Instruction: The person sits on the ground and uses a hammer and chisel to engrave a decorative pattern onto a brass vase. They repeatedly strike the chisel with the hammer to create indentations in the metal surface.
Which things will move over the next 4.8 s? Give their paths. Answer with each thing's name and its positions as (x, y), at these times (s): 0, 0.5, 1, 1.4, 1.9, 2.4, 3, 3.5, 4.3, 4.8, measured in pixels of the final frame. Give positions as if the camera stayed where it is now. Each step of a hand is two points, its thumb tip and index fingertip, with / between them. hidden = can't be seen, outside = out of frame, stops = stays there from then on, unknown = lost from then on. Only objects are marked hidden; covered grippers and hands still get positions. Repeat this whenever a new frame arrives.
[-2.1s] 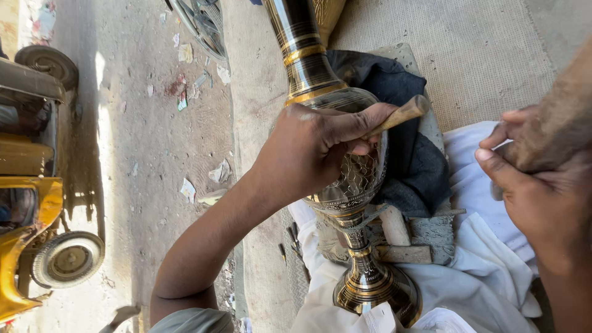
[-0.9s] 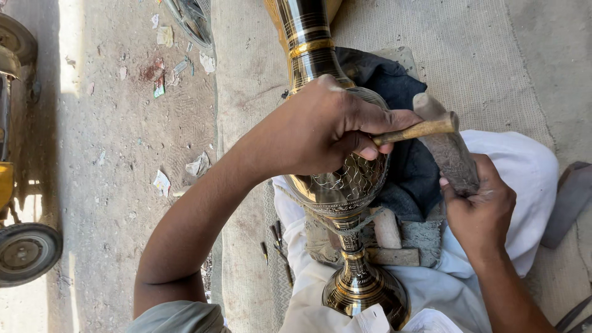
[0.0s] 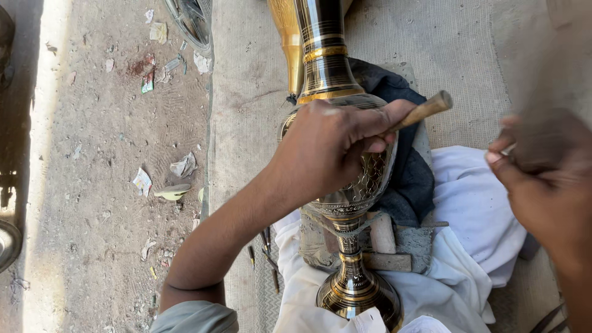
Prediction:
wooden mallet stick: (546, 97) (466, 74) (445, 121) (490, 113) (571, 138) (494, 168) (563, 162) (546, 39) (456, 124) (580, 152)
small engraving chisel: (416, 114) (358, 115) (408, 117) (413, 120) (409, 122) (414, 158) (414, 122) (363, 104) (350, 150) (374, 167)
left hand: (370, 141)/(408, 111) (345, 142)/(352, 105) (373, 137)/(404, 106) (374, 137)/(414, 108) (368, 141)/(404, 118) (374, 155)/(414, 143) (385, 140)/(416, 117) (348, 130)/(355, 92) (335, 163)/(348, 136) (349, 176)/(371, 155)
right hand: (494, 155)/(507, 132) (512, 94)/(520, 70) (462, 161)/(466, 133) (478, 151)/(498, 122) (505, 148)/(531, 126) (475, 178)/(499, 169) (489, 160)/(518, 139) (549, 83)/(557, 55) (517, 164)/(503, 118) (507, 164)/(522, 151)

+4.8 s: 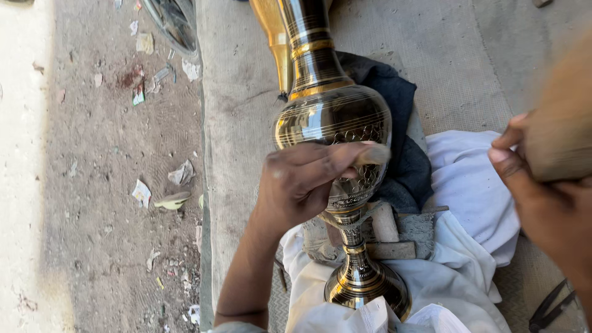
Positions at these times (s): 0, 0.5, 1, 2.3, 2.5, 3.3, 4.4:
wooden mallet stick: (564, 125) (559, 180) (406, 123) (455, 123) (422, 122) hidden (487, 203)
small engraving chisel: (366, 156) (367, 166) (240, 114) (326, 182) (320, 187) (371, 183) (415, 194)
black and gold brass vase: (335, 143) (335, 143) (327, 143) (326, 152) stops
left hand: (343, 168)/(362, 145) (329, 168)/(364, 148) (249, 111)/(238, 97) (339, 179)/(312, 169) (340, 179)/(309, 177) (353, 187)/(375, 169) (359, 198)/(407, 184)
right hand: (496, 142)/(509, 128) (501, 167)/(530, 147) (387, 185)/(408, 153) (456, 158)/(478, 128) (477, 144)/(468, 113) (529, 149)/(531, 136) (479, 202)/(506, 195)

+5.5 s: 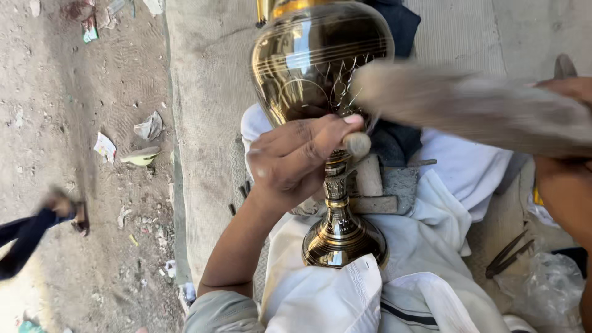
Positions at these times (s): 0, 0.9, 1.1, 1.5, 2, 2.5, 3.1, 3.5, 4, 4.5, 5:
wooden mallet stick: (490, 111) outside outside (565, 43) outside (510, 20) (578, 90) hidden hidden (578, 51) (580, 105)
small engraving chisel: (352, 143) (377, 144) (375, 133) (315, 133) (274, 131) (281, 127) (292, 120) (300, 115) (335, 102) (477, 80) (505, 104)
left hand: (333, 143)/(349, 117) (296, 147)/(349, 143) (301, 155)/(351, 131) (310, 145)/(309, 122) (311, 137)/(262, 108) (315, 136)/(303, 105) (332, 153)/(372, 147) (337, 121)/(279, 86) (344, 106)/(332, 71) (369, 121)/(511, 33) (375, 122)/(511, 85)
right hand: (522, 143)/(523, 126) (509, 156)/(561, 140) (555, 140)/outside outside outside unknown

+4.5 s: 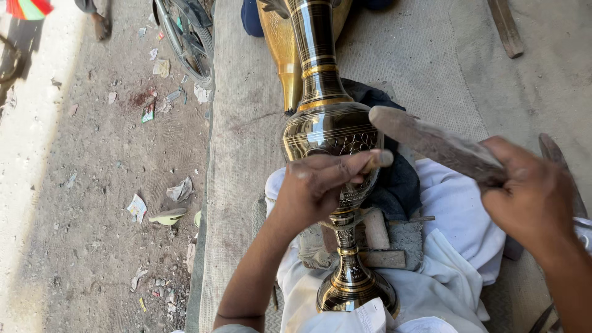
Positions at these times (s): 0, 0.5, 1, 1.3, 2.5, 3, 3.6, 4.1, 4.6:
wooden mallet stick: (444, 148) (453, 174) (514, 81) (393, 145) (390, 134) (375, 90) (448, 82) (423, 58) outside
small engraving chisel: (372, 163) (385, 172) (343, 164) (317, 177) (248, 162) (243, 114) (305, 26) (362, 30) (334, 24)
black and gold brass vase: (334, 152) (334, 152) (334, 152) (334, 152) (334, 152) (328, 131) (330, 121) stops
left hand: (335, 179)/(372, 149) (338, 179)/(380, 165) (322, 181)/(341, 154) (319, 182)/(316, 165) (276, 167)/(248, 147) (267, 118)/(241, 100) (315, 60)/(307, 20) (348, 63)/(367, 17) (336, 54)/(336, 13)
right hand: (476, 173)/(475, 148) (463, 182)/(477, 171) (472, 145)/(472, 113) (462, 150)/(439, 114) (361, 185)/(382, 155) (351, 145)/(377, 146) (410, 124)/(425, 104) (415, 101)/(419, 79) (445, 26)/(444, 5)

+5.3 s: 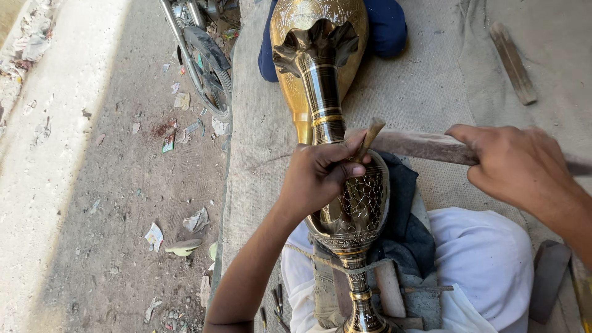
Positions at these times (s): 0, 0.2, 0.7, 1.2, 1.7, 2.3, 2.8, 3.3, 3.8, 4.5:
wooden mallet stick: (453, 150) (451, 95) (469, 199) (519, 142) (406, 117) (423, 143) (517, 196) (449, 188) (393, 85) (416, 136)
small engraving chisel: (366, 142) (370, 144) (395, 180) (371, 159) (317, 163) (359, 157) (385, 185) (372, 182) (319, 171) (327, 178)
left hand: (360, 167)/(367, 138) (365, 165)/(375, 134) (367, 190)/(401, 176) (356, 179)/(372, 150) (326, 177)/(317, 152) (353, 177)/(359, 151) (360, 193)/(382, 186) (352, 192)/(372, 175) (327, 181)/(327, 165) (337, 191)/(331, 170)
right hand: (479, 159)/(458, 131) (453, 161)/(451, 134) (460, 206)/(474, 204) (470, 193)/(482, 174) (458, 128)/(431, 107) (442, 177)/(436, 147) (455, 200)/(465, 194) (456, 204)/(472, 199) (442, 127)/(424, 106) (481, 152)/(447, 132)

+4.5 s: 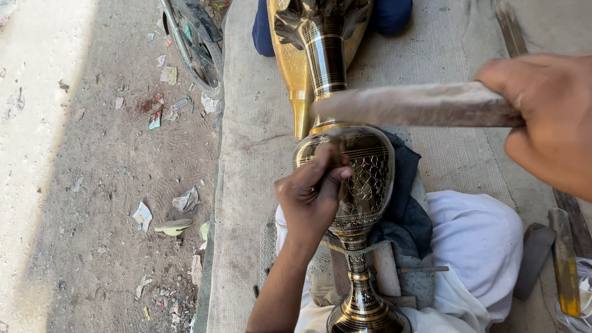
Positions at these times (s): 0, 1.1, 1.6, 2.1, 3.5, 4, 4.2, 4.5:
wooden mallet stick: (439, 105) (435, 169) (450, 132) (483, 116) (426, 135) (545, 172) (534, 228) (443, 189)
small engraving chisel: (336, 151) (341, 157) (350, 163) (373, 169) (348, 172) (403, 191) (407, 198) (380, 177)
left hand: (346, 166)/(341, 142) (354, 177)/(347, 148) (355, 176)/(356, 149) (353, 182)/(375, 160) (353, 184)/(353, 165) (358, 199)/(394, 180) (365, 201)/(392, 201) (361, 195)/(385, 170)
right hand: (515, 123)/(476, 100) (469, 201)/(467, 168) (486, 145)/(472, 114) (482, 175)/(483, 143) (487, 141)/(455, 97) (493, 202)/(504, 186) (479, 223)/(500, 215) (472, 216)/(477, 194)

